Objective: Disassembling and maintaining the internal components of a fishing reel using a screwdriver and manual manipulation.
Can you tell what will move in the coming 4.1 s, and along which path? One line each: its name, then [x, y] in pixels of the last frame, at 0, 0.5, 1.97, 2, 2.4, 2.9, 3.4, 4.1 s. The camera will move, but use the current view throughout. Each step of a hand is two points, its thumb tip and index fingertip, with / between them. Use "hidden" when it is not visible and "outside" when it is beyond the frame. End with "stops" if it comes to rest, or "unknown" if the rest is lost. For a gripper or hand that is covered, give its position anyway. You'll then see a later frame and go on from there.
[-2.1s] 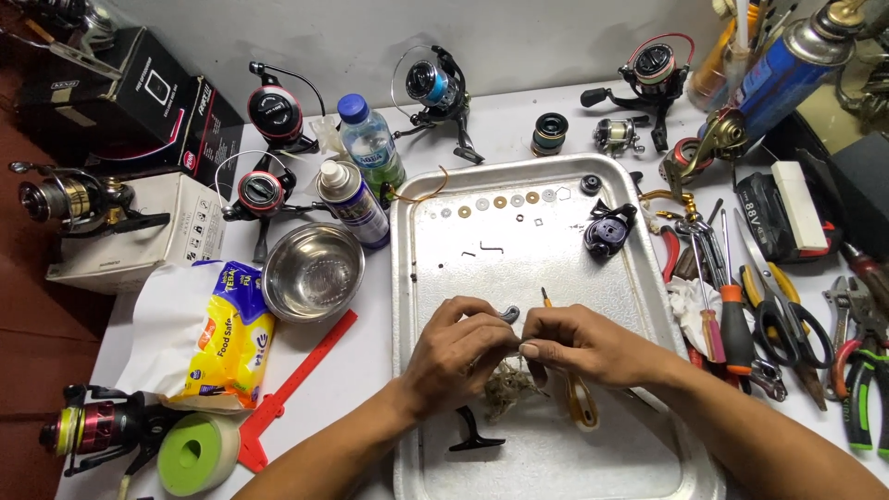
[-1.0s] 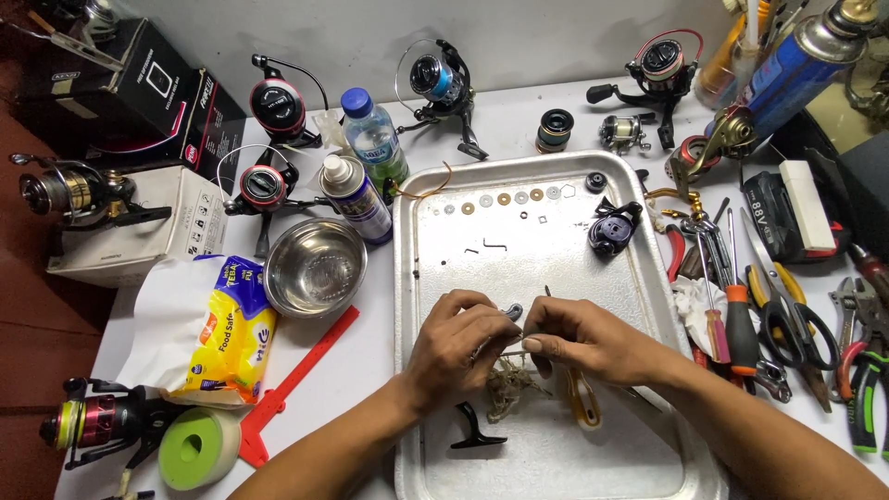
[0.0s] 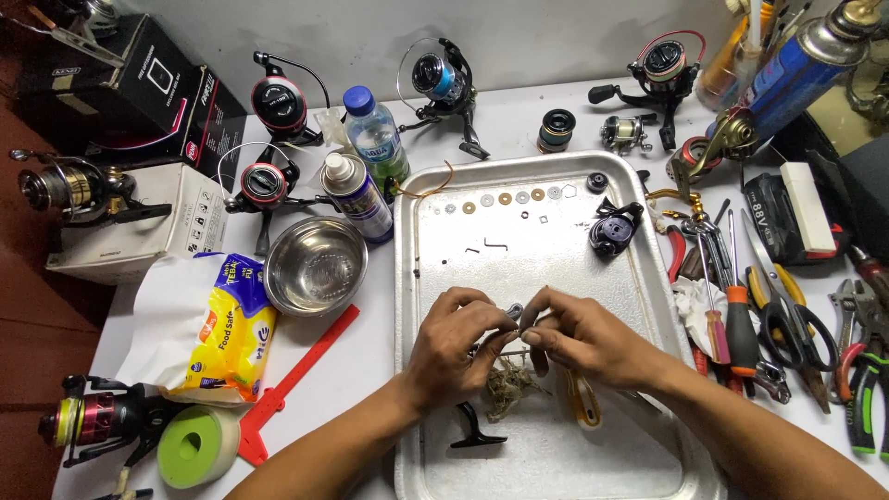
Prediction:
small metal reel part wrapped in line: [508, 335] [509, 337] [507, 348] [507, 349] [487, 341] [506, 347] [515, 346] [512, 330]
right hand: [532, 334]/[520, 329] [528, 337]/[520, 352] [527, 359]/[521, 366] [528, 360]/[518, 364] [545, 310]/[540, 338] [525, 342]/[523, 357] [527, 337]/[529, 362] [542, 318]/[517, 326]

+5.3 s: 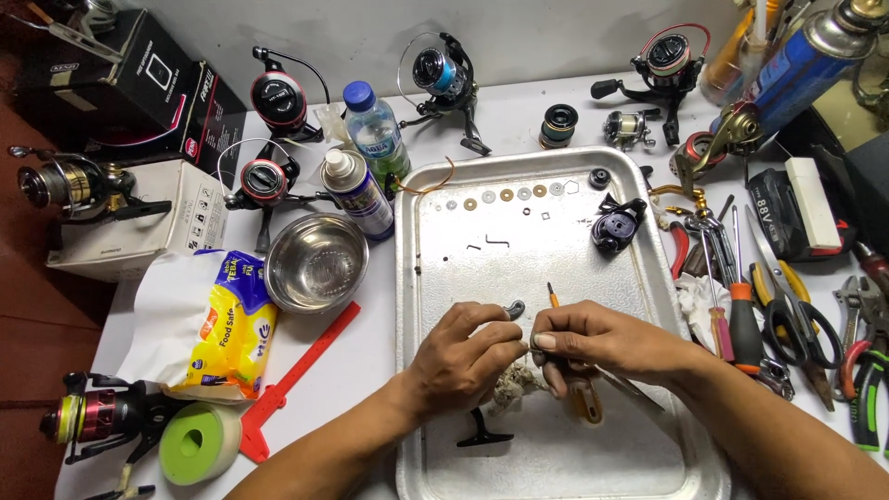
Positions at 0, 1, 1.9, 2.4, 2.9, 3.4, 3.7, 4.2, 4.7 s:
small metal reel part wrapped in line: [525, 344] [528, 355] [527, 356] [526, 356] [525, 353] [525, 352] [525, 350] [491, 344] [514, 345]
left hand: [506, 345]/[520, 343] [517, 353]/[525, 351] [521, 358]/[526, 348] [520, 356]/[531, 347] [521, 354]/[527, 348] [522, 355]/[526, 350] [521, 353]/[527, 349] [512, 340]/[514, 336] [521, 348]/[523, 343]
right hand: [536, 340]/[545, 370] [537, 360]/[548, 376] [534, 359]/[551, 368] [534, 353]/[543, 365] [533, 350]/[541, 363] [535, 347]/[542, 366] [534, 348]/[541, 368] [549, 326]/[528, 314] [532, 342]/[531, 360]

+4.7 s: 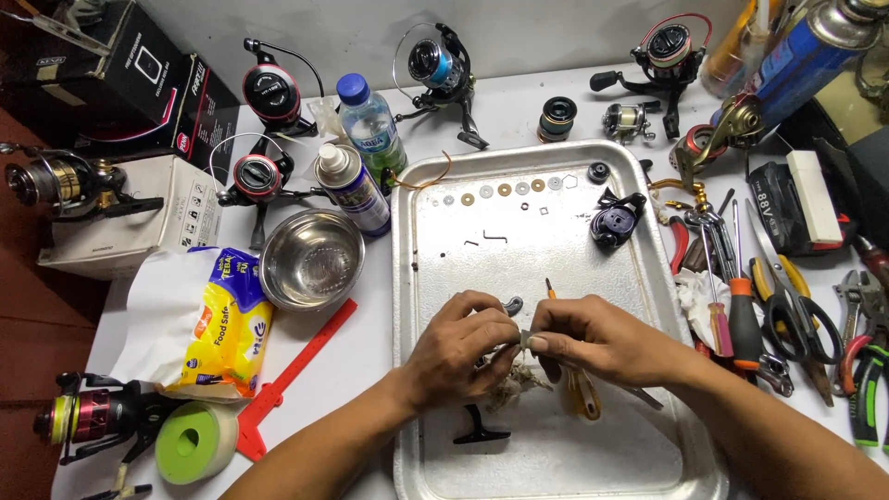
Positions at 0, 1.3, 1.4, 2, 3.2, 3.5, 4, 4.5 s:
small metal reel part wrapped in line: [511, 343] [508, 342] [508, 342] [505, 344] [514, 342] [486, 347] [516, 338] [506, 342]
right hand: [530, 339]/[529, 358] [527, 331]/[531, 353] [529, 331]/[534, 355] [527, 335]/[533, 350] [529, 336]/[533, 348] [540, 314]/[546, 334] [528, 327]/[543, 347] [529, 332]/[541, 354]

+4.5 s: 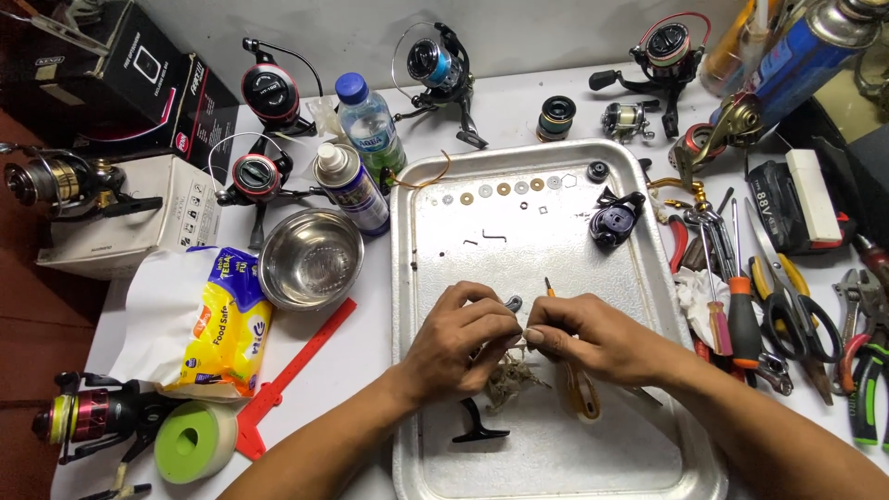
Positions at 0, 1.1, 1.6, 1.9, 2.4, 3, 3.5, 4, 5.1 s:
small metal reel part wrapped in line: [506, 340] [500, 334] [501, 342] [504, 340] [504, 342] [504, 342] [498, 345] [503, 344] [486, 342]
right hand: [528, 331]/[540, 353] [530, 332]/[514, 318] [528, 336]/[532, 353] [531, 334]/[526, 349] [532, 333]/[529, 349] [527, 336]/[527, 349] [531, 337]/[530, 350] [527, 337]/[529, 355] [528, 333]/[520, 339]

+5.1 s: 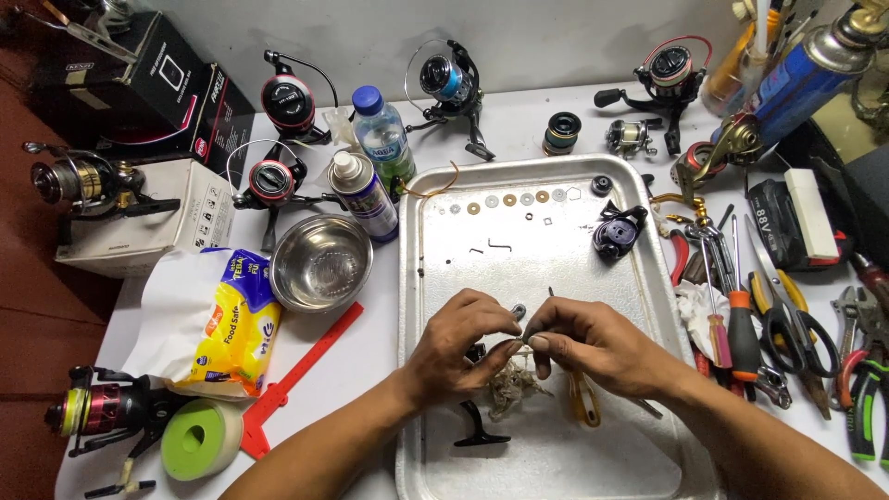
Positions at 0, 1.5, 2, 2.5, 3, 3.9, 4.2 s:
small metal reel part wrapped in line: [492, 346] [510, 337] [513, 338] [520, 344] [495, 338] [502, 345] [494, 344]
right hand: [534, 339]/[525, 345] [528, 336]/[525, 338] [528, 338]/[527, 344] [532, 345]/[535, 362] [543, 320]/[539, 338] [530, 340]/[537, 356] [531, 332]/[546, 351]

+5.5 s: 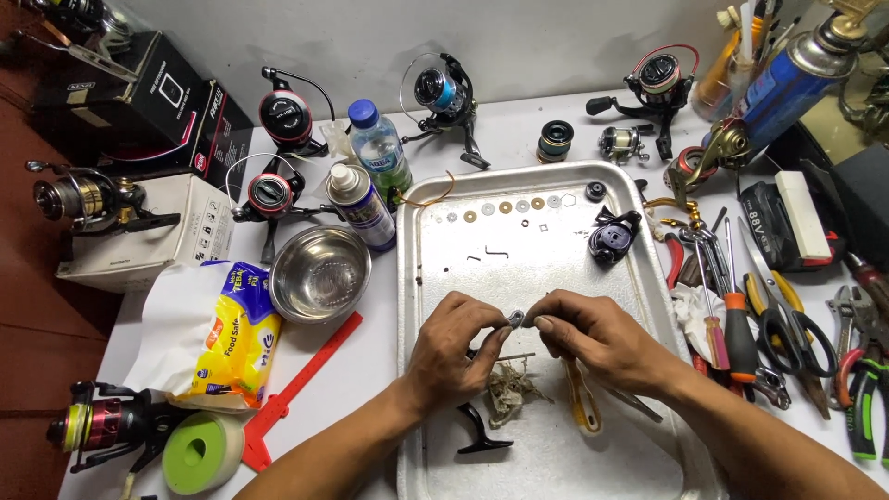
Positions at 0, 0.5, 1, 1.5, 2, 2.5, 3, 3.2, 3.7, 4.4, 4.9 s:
small metal reel part wrapped in line: [486, 339] [507, 347] [513, 344] [501, 346] [507, 353] [503, 351] [510, 354] [510, 354] [484, 349] [503, 350] [496, 353]
left hand: [507, 329]/[507, 327] [517, 347]/[522, 343] [523, 350]/[517, 341] [517, 348]/[514, 337] [522, 354]/[521, 345] [520, 352]/[520, 343] [526, 353]/[523, 346] [525, 356]/[523, 348] [514, 342]/[512, 332] [522, 353]/[520, 344] [519, 350]/[519, 341]
right hand: [539, 322]/[524, 332] [528, 340]/[528, 364] [528, 347]/[533, 364] [532, 347]/[536, 357] [532, 352]/[534, 360] [528, 352]/[544, 359] [527, 349]/[544, 368] [526, 353]/[543, 369] [545, 319]/[525, 316] [522, 345]/[546, 367] [529, 339]/[533, 354]

